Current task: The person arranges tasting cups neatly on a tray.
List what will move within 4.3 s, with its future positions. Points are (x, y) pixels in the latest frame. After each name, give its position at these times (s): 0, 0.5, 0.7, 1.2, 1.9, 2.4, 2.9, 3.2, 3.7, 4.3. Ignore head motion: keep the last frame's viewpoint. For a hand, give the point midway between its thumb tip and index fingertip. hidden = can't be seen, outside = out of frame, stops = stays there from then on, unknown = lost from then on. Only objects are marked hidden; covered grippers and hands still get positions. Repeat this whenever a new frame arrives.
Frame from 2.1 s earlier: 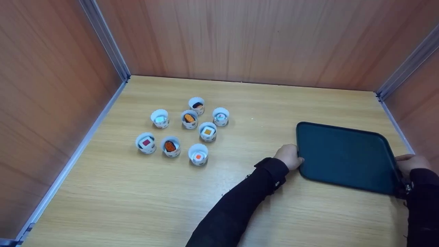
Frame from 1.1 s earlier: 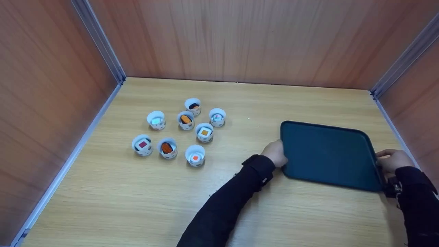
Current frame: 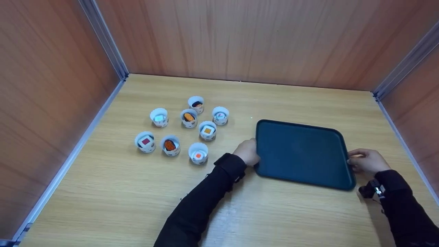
dark green tray: (304, 154) (291, 154) (287, 153) (278, 157) (275, 159) stops
paper cup with red-dot sushi: (198, 153) (198, 153) (198, 153) (198, 153) (198, 153) (198, 153) (200, 152) (201, 152) (200, 151) (213, 144)
left hand: (254, 151) (241, 153) (237, 153) (229, 157) (224, 159) (224, 160) (214, 145) (203, 148) (200, 148) (211, 142)
right hand: (345, 158) (331, 156) (326, 156) (319, 158) (313, 151) (313, 151) (312, 154) stops

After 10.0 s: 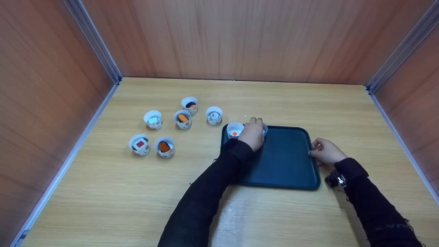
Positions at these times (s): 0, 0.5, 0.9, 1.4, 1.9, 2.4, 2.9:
paper cup with white and pink food: (214, 115) (214, 115) (214, 115) (215, 114) (215, 115) (215, 115) (230, 113)
left hand: (260, 130) (260, 124) (236, 111) (212, 111) (212, 113) (212, 114) (224, 110)

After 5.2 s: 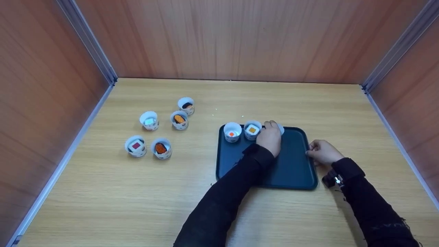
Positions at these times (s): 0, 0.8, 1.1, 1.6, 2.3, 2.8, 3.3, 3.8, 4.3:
paper cup with reddish-brown food: (161, 149) (161, 149) (161, 149) (161, 149) (163, 147) (163, 146) (170, 146) (219, 149) (271, 153)
left hand: (272, 128) (274, 124) (271, 124) (229, 125) (169, 140) (162, 143) (169, 144) (218, 147) (270, 151)

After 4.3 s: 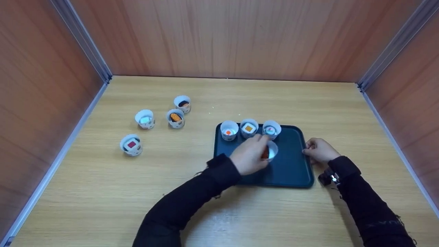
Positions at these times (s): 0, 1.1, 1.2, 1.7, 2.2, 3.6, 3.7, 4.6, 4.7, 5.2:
paper cup with reddish-brown food: (268, 151) (297, 136) (297, 135) (297, 133) (297, 133) (293, 133) stops
paper cup with crimson-square sushi: (131, 145) (131, 145) (131, 145) (131, 145) (131, 145) (131, 145) (133, 145) (148, 144) (156, 143) (212, 145)
left hand: (267, 150) (293, 134) (293, 132) (292, 128) (295, 133) (160, 121) (147, 124) (149, 141) (158, 141) (212, 144)

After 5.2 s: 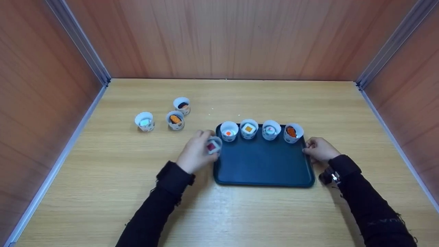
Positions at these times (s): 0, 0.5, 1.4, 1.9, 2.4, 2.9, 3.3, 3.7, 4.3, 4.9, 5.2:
paper cup with crimson-square sushi: (213, 146) (231, 153) stops
paper cup with orange oval food: (175, 121) (175, 121) (175, 121) (175, 121) (176, 120) (185, 129) (217, 133) (234, 140) (237, 143) (241, 144) (248, 142)
left hand: (213, 145) (233, 153) (198, 118) (175, 113) (174, 119) (184, 127) (217, 131) (235, 137) (239, 141) (242, 139) (235, 133)
right hand: (302, 151) (301, 151) (301, 151) (302, 150) (301, 151) (301, 151) (301, 151) (303, 146) (260, 135) (237, 145) (243, 142)

